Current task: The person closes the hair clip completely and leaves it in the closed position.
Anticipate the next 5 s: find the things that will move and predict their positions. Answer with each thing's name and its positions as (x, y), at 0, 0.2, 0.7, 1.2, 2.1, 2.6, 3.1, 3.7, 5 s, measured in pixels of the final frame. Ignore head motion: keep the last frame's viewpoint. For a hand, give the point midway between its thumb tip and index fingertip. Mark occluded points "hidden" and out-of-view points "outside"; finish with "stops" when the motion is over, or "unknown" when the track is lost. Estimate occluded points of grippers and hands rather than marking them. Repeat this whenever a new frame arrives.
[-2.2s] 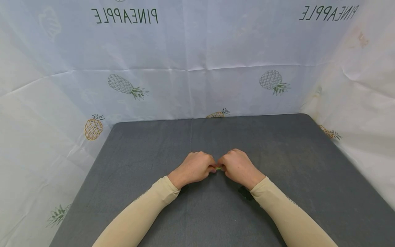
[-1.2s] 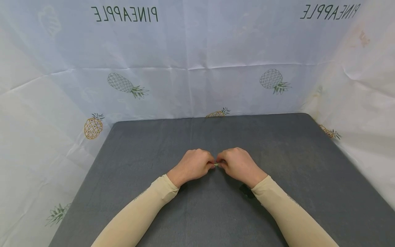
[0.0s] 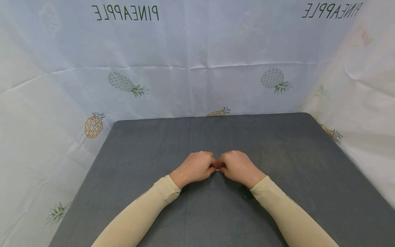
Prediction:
left hand: (216, 172) (216, 171) (221, 168) (233, 171) (227, 167) (232, 167) (233, 169) (232, 170) (230, 171)
right hand: (219, 171) (220, 168) (233, 165) (238, 168) stops

